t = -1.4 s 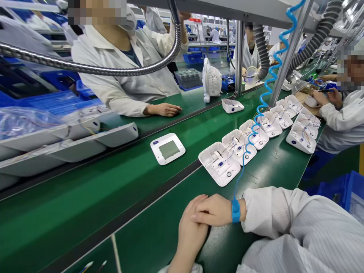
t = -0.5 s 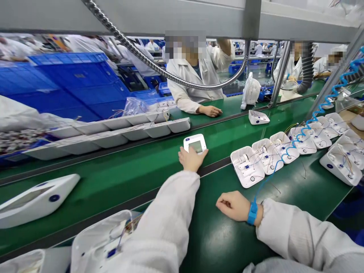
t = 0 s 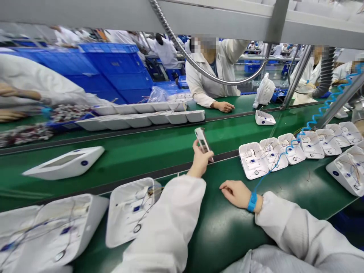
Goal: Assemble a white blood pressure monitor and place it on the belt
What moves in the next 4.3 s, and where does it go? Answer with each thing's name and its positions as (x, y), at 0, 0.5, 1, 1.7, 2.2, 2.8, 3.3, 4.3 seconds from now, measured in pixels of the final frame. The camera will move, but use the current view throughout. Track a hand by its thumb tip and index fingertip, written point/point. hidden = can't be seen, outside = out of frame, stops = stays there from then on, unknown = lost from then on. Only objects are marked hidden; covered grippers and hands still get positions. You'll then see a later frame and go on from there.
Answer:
white monitor front panel with display: (203, 143) (141, 224) (120, 221) (152, 226) (152, 228) (156, 227) (162, 235) (166, 225)
white monitor base shell with wires: (254, 160) (236, 178) (224, 210) (210, 217) stops
left hand: (211, 153)/(198, 141) (156, 212)/(189, 191) (153, 215)/(173, 185) (177, 234)/(202, 202) (179, 244)/(202, 206) (182, 242)/(205, 207) (189, 242)/(207, 211) (188, 241)/(207, 208)
right hand: (222, 191)/(219, 192) (236, 157)/(240, 157) (230, 200)/(230, 188) (194, 221)/(189, 221) (188, 226)/(191, 229) (185, 228)/(188, 232) (185, 223)/(180, 205) (200, 219)/(209, 213)

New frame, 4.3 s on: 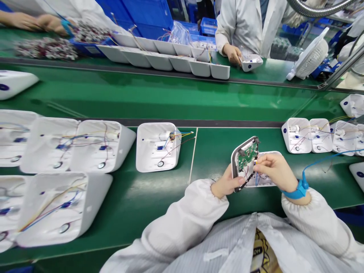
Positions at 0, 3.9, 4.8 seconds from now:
white monitor front panel with display: (245, 162) (270, 155) (272, 153)
left hand: (244, 180)/(251, 162) (279, 178)/(270, 148) (276, 176)/(272, 148)
right hand: (252, 168)/(254, 166) (271, 153)/(272, 153) (279, 154)/(275, 156)

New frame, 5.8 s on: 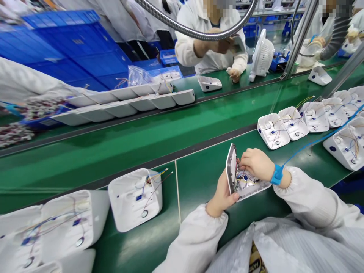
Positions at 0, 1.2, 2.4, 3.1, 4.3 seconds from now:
white monitor front panel with display: (232, 170) hidden (239, 169) (240, 170) (252, 178)
white monitor base shell with wires: (250, 181) (250, 181) (250, 181) (250, 181) (258, 184)
right hand: (240, 167)/(241, 169) (238, 166)/(241, 167) (245, 176)/(243, 178) (248, 175)/(242, 174) (255, 167)/(253, 166)

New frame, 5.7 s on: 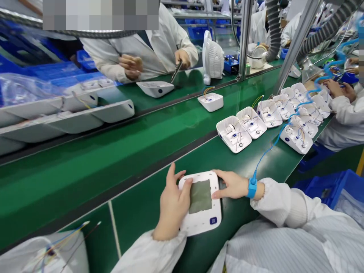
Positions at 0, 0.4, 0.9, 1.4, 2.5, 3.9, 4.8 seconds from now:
white monitor front panel with display: (200, 201) (209, 194) (208, 199) (203, 216) (195, 236) outside outside
white monitor base shell with wires: (202, 207) (210, 200) (208, 204) (208, 217) (199, 241) outside outside
left hand: (190, 173)/(174, 161) (193, 174)/(180, 167) (208, 181)/(190, 165) (225, 238)/(212, 194) (210, 251)/(197, 203) outside/(150, 241) outside
right hand: (213, 199)/(206, 174) (206, 171)/(208, 165) (208, 169)/(218, 171) (195, 255)/(171, 229) (143, 226)/(140, 191) outside/(127, 266) outside

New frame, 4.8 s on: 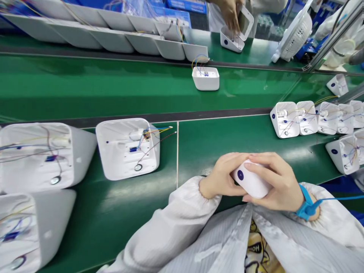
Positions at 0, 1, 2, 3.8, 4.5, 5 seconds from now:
white monitor front panel with display: (250, 187) (240, 180) (230, 153) (219, 80) stops
white monitor base shell with wires: (252, 178) (244, 175) (237, 143) (220, 86) stops
white monitor base shell with wires: (206, 78) (206, 78) (206, 78) hidden (213, 141) (186, 138)
left hand: (257, 193)/(256, 160) (245, 187)/(252, 152) (194, 134)/(217, 132) unknown
right hand: (244, 199)/(244, 166) (243, 192)/(245, 159) (243, 156)/(242, 140) (254, 122)/(251, 121) (257, 121)/(254, 124) (256, 122)/(254, 123)

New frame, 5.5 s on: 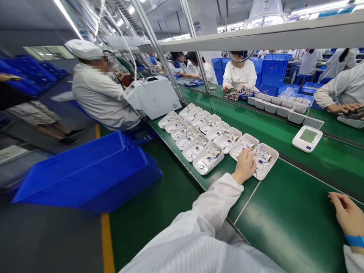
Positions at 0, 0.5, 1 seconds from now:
white monitor base shell with wires: (263, 161) (260, 158) (250, 151)
left hand: (255, 163)/(259, 157) (283, 181)/(278, 162) (270, 170)/(268, 156)

